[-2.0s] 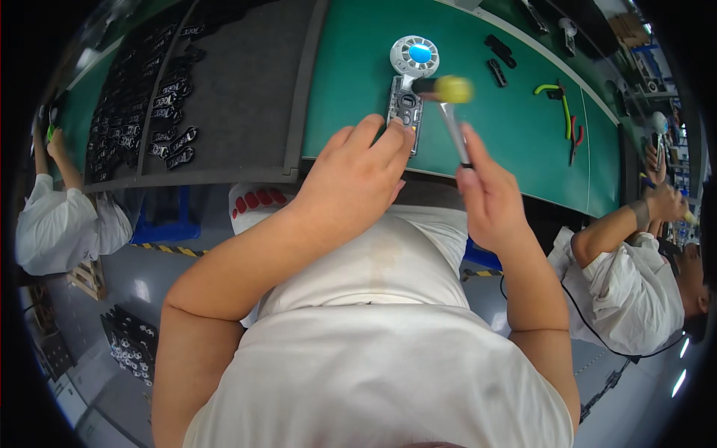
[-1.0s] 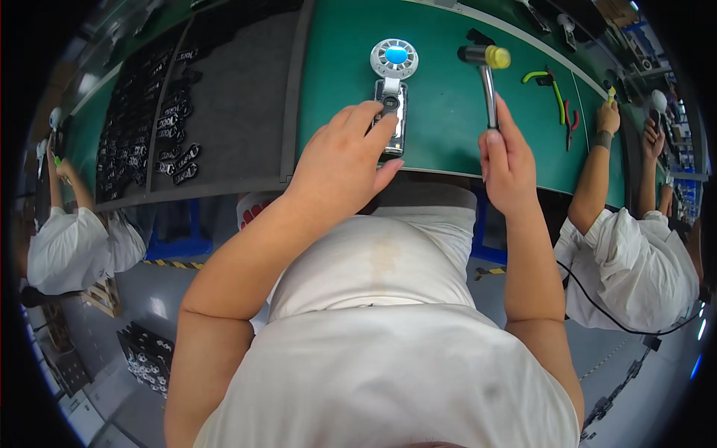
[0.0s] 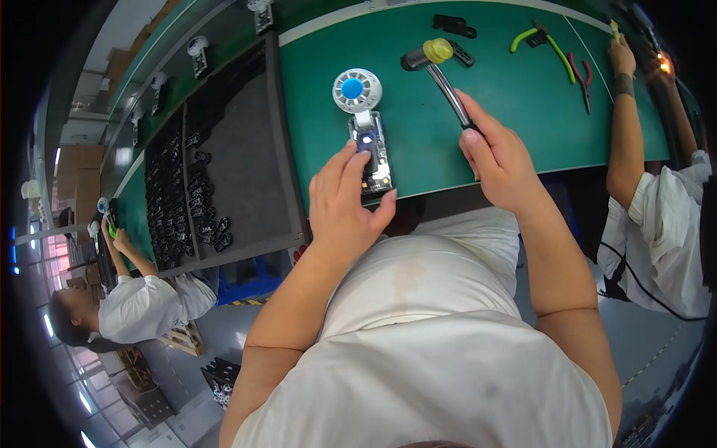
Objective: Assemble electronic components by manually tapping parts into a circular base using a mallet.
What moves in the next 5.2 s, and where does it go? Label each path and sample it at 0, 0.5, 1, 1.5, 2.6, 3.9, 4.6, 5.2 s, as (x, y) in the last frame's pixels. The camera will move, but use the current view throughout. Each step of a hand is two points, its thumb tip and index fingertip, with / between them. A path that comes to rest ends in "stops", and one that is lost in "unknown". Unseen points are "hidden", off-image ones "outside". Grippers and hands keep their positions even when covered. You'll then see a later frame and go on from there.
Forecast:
mallet with yellow and black head: (460, 114) (481, 120) (477, 125) (468, 135) (455, 103) (446, 111) stops
handheld fan with blue center: (365, 125) (357, 128) (353, 75) outside outside stops
white handheld fan with black handle: (261, 13) (261, 13) (261, 13) (261, 13) (334, 139) (341, 142) (341, 142) (352, 138)
black plastic cover piece: hidden hidden hidden hidden hidden (260, 179) (337, 180) (370, 149)
left hand: (385, 192)/(368, 155) (385, 183)/(357, 130) (370, 109)/(343, 60) outside (363, 170)/(327, 125) (254, 187)/(257, 178) (316, 175)/(340, 151) (370, 186)/(343, 126)
right hand: (470, 136)/(452, 97) (483, 141)/(472, 105) (478, 154)/(469, 110) (468, 163)/(460, 116) (465, 130)/(451, 93) (385, 166)/(370, 133) (362, 204)/(341, 179) (388, 170)/(374, 145)

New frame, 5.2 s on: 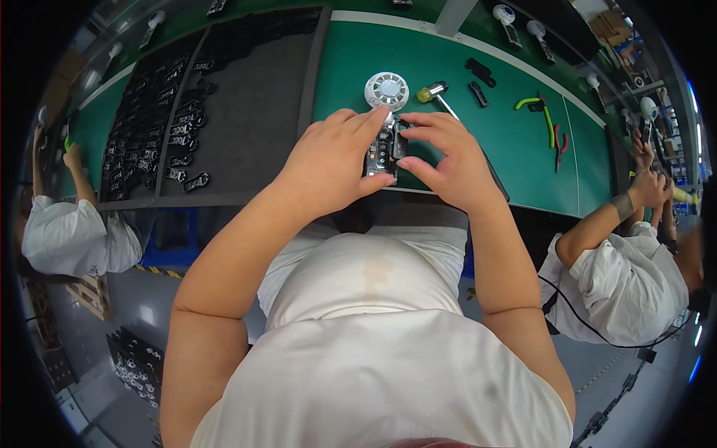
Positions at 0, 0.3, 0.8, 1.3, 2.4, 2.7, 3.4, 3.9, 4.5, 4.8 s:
mallet with yellow and black head: (457, 121) (457, 121) (457, 121) (457, 121) (452, 160) (456, 160) (427, 156) stops
black plastic cover piece: (399, 139) (387, 146) (385, 146) (381, 150) (385, 141) stops
left hand: (381, 172)/(383, 109) (377, 171)/(382, 105) (381, 172)/(382, 106) (380, 178)/(383, 120) (382, 207)/(390, 164) (379, 207)/(390, 164) (385, 200)/(390, 154) (384, 195)/(390, 150) stops
right hand: (406, 163)/(405, 136) (395, 165)/(391, 140) (393, 165)/(390, 142) (394, 161)/(389, 144) (433, 190)/(415, 156) (452, 188)/(438, 152) (438, 175)/(424, 143) stops

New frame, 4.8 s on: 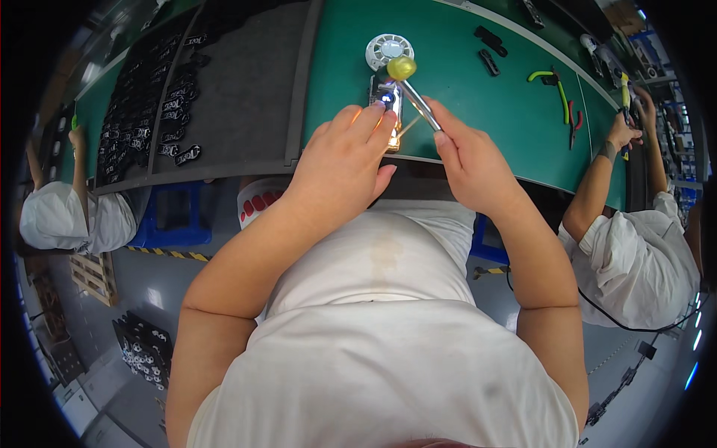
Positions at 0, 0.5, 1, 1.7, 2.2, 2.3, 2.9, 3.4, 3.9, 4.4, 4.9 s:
mallet with yellow and black head: (432, 121) (469, 103) (484, 98) (467, 121) (489, 94) (485, 94) (499, 158) (485, 110) (474, 110) stops
left hand: (385, 160)/(392, 117) (384, 160)/(392, 115) (377, 157)/(378, 111) (393, 148)/(375, 91) (387, 153)/(385, 116) (385, 154)/(383, 117) (390, 152)/(378, 104) (389, 154)/(389, 114) (384, 151)/(376, 105) (390, 149)/(382, 102) (385, 150)/(382, 113)
right hand: (441, 138)/(426, 110) (468, 123)/(454, 89) (481, 112)/(474, 87) (468, 153)/(452, 110) (487, 104)/(480, 81) (483, 106)/(475, 83) (479, 172)/(467, 127) (487, 121)/(479, 95) (476, 130)/(467, 101) (478, 128)/(463, 98) (473, 120)/(463, 96)

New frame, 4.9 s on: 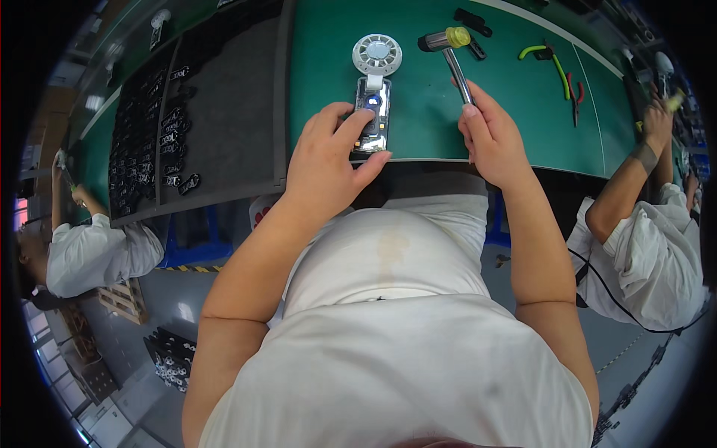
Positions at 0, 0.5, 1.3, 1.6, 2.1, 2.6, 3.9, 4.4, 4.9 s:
mallet with yellow and black head: (466, 96) (444, 134) (488, 128) (476, 105) (487, 88) (491, 87) (496, 91) (456, 140) (531, 189)
white handheld fan with black handle: (374, 93) (379, 94) (388, 92) (385, 92) (380, 94) (395, 73) (396, 71) (396, 54) (387, 54)
black plastic cover piece: (372, 113) (378, 115) (388, 113) (384, 114) (378, 114) (382, 86) (394, 99) (394, 82) (388, 83)
left hand: (378, 155)/(368, 117) (388, 157)/(368, 108) (391, 158)/(371, 114) (389, 159)/(376, 117) (381, 160)/(374, 120) (376, 122)/(360, 85) (390, 111)/(400, 82) (370, 82)/(393, 63) (359, 81)/(380, 58)
right hand: (466, 110)/(452, 86) (448, 157)/(433, 123) (481, 145)/(459, 108) (481, 126)/(461, 100) (486, 101)/(471, 82) (490, 100)/(474, 82) (492, 104)/(478, 85) (477, 161)/(457, 129) (458, 161)/(442, 130)

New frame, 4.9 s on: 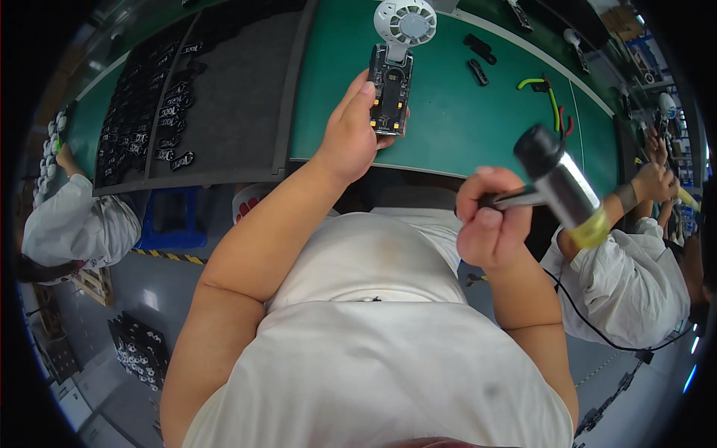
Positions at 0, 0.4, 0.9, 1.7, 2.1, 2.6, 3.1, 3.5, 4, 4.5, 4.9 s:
mallet with yellow and black head: (510, 202) (430, 142) (499, 112) (491, 114) (491, 114) (434, 143) (484, 172) (472, 168) (502, 144) (496, 130) (497, 130)
white handheld fan with black handle: (394, 66) (392, 72) (379, 72) (379, 72) (378, 69) (394, 66) (402, 73) (399, 66) (385, 76) (385, 89) (386, 81)
black plastic cover piece: (391, 93) (386, 96) (374, 97) (371, 98) (374, 95) (388, 95) (393, 98) (391, 91) (377, 96) (374, 109) (371, 108)
left hand: (366, 86)/(387, 69) (364, 85)/(383, 68) (374, 99)/(386, 77) (367, 106)/(381, 80) (372, 97)/(386, 74) (364, 78)/(385, 57) (369, 84)/(388, 66) (367, 77)/(392, 59) (368, 90)/(390, 79) (371, 111)/(391, 94) (366, 108)/(386, 88)
right hand: (445, 171)/(434, 141) (429, 160)/(425, 147) (491, 120)/(478, 108) (481, 128)/(470, 115) (484, 128)/(473, 114) (451, 174)/(437, 142) (452, 179)/(438, 163) (452, 182)/(443, 171) (483, 154)/(468, 149) (485, 138)/(474, 134) (484, 141)/(474, 136)

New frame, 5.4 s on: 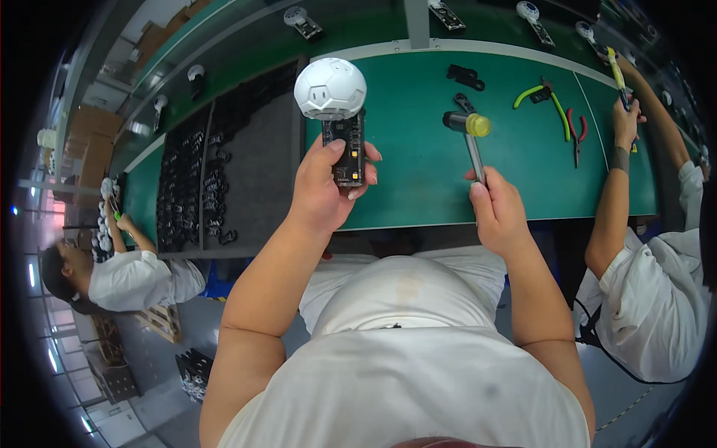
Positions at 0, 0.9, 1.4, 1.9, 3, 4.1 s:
mallet with yellow and black head: (479, 174) (477, 186) (476, 178) (467, 154) (461, 168) (461, 168)
white handheld fan with black handle: (339, 121) (418, 6) stops
white handheld fan with black handle: (301, 22) (319, 11) (322, 29) (358, 172) (349, 169) (367, 170)
black plastic cover piece: hidden hidden hidden hidden (305, 183) (385, 185)
left hand: (336, 143)/(356, 127) (359, 12)/(336, 20) (328, 34)/(307, 31) (360, 217)/(340, 170) (288, 179)/(308, 170) (386, 216)/(368, 148)
right hand: (474, 188)/(466, 183) (463, 206)/(458, 187) (465, 198)/(460, 176) (481, 170)/(469, 139) (331, 218)/(317, 190) (394, 203)/(387, 179)

